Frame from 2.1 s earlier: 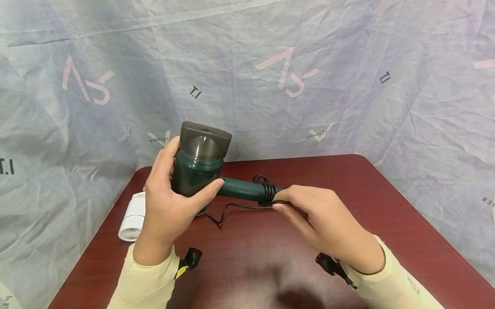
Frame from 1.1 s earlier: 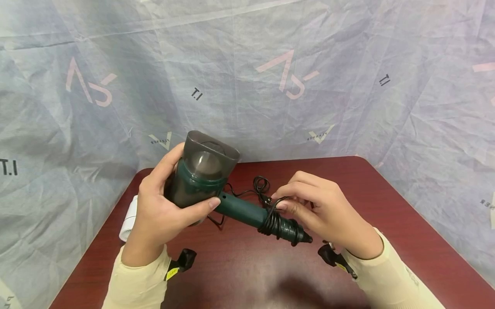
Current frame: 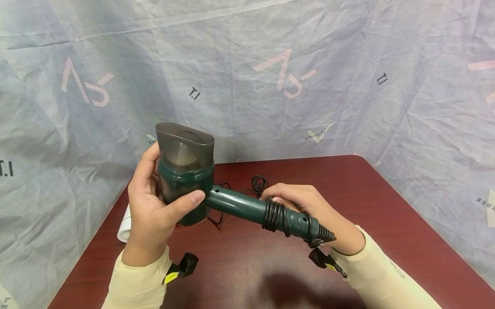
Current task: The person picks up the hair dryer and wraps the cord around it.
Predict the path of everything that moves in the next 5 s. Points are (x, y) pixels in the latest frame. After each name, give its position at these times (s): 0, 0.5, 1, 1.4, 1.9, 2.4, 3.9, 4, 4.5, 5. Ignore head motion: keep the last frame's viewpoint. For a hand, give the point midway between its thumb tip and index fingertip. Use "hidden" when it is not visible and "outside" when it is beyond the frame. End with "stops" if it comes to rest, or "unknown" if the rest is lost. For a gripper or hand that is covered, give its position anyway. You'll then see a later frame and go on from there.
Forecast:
dark green hair dryer with black cord: (199, 185) (196, 175) (191, 170) (194, 170) (193, 170) (203, 175) (204, 189) (203, 187) (199, 173) (204, 171)
left hand: (189, 166) (186, 158) (182, 153) (183, 153) (185, 153) (202, 160) (197, 169) (195, 167) (189, 157) (195, 154)
right hand: (266, 206) (267, 211) (254, 211) (251, 224) (262, 222) (272, 203) (269, 197) (267, 198) (258, 205) (251, 216)

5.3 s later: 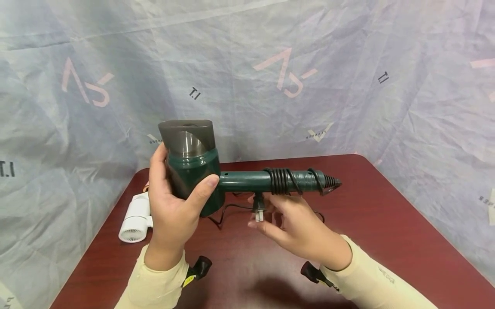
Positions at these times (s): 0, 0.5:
right hand: (251, 217) (257, 207)

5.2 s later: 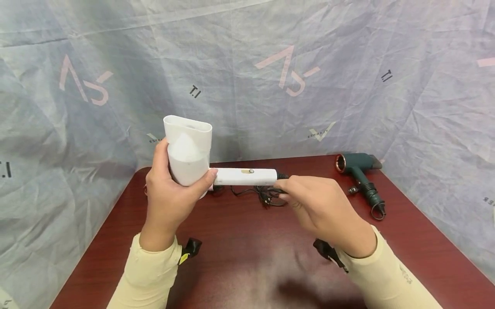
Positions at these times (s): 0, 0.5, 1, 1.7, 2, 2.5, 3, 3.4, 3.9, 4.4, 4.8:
white hair dryer with black cord: hidden (203, 177) (194, 176) (176, 166) (172, 164) (156, 159) (154, 160) (169, 166) (191, 174) (201, 180) (194, 181)

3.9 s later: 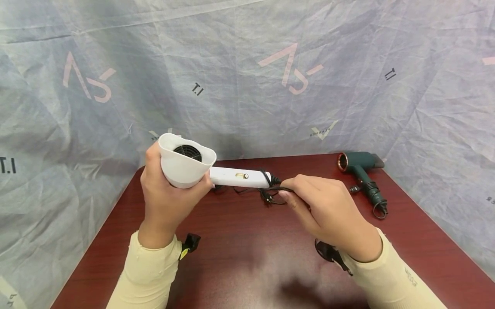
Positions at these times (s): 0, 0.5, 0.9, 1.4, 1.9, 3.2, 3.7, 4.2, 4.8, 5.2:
white hair dryer with black cord: (195, 172) (205, 178) (198, 179) (193, 177) (189, 173) (180, 164) (189, 167) (196, 168) (208, 178) (206, 183)
left hand: (188, 155) (200, 167) (200, 169) (196, 166) (191, 159) (180, 151) (184, 152) (189, 153) (203, 168) (204, 172)
right hand: (280, 195) (284, 191) (283, 193) (279, 196) (274, 201) (272, 213) (273, 209) (279, 205) (282, 199) (285, 195)

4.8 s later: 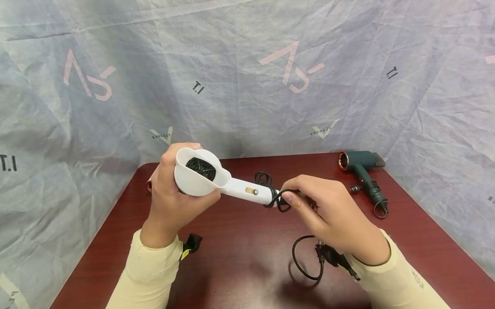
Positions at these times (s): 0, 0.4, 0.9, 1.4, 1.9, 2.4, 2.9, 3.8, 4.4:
white hair dryer with black cord: (209, 178) (207, 182) (199, 183) (194, 180) (190, 175) (185, 170) (182, 167) (173, 164) (183, 167)
left hand: (204, 167) (205, 172) (203, 172) (198, 170) (193, 163) (187, 156) (181, 154) (169, 151) (176, 153)
right hand: (284, 198) (287, 195) (281, 196) (278, 199) (276, 202) (270, 203) (265, 201) (270, 214) (273, 208)

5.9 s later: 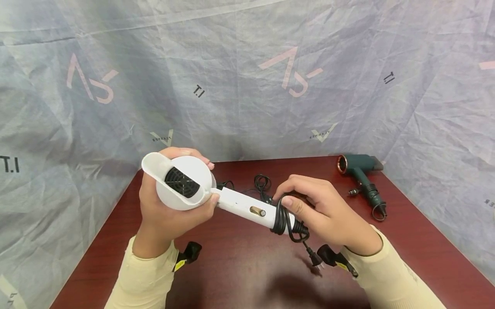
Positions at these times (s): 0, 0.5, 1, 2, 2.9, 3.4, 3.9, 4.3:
white hair dryer with black cord: (200, 187) (195, 182) (186, 174) (167, 165) (186, 170) (208, 174) (217, 187) (217, 191)
left hand: (203, 176) (197, 171) (189, 162) (166, 152) (174, 156) (200, 163) (211, 171) (214, 178)
right hand: (281, 201) (277, 202) (271, 205) (263, 218) (270, 210) (279, 200) (285, 195) (287, 193)

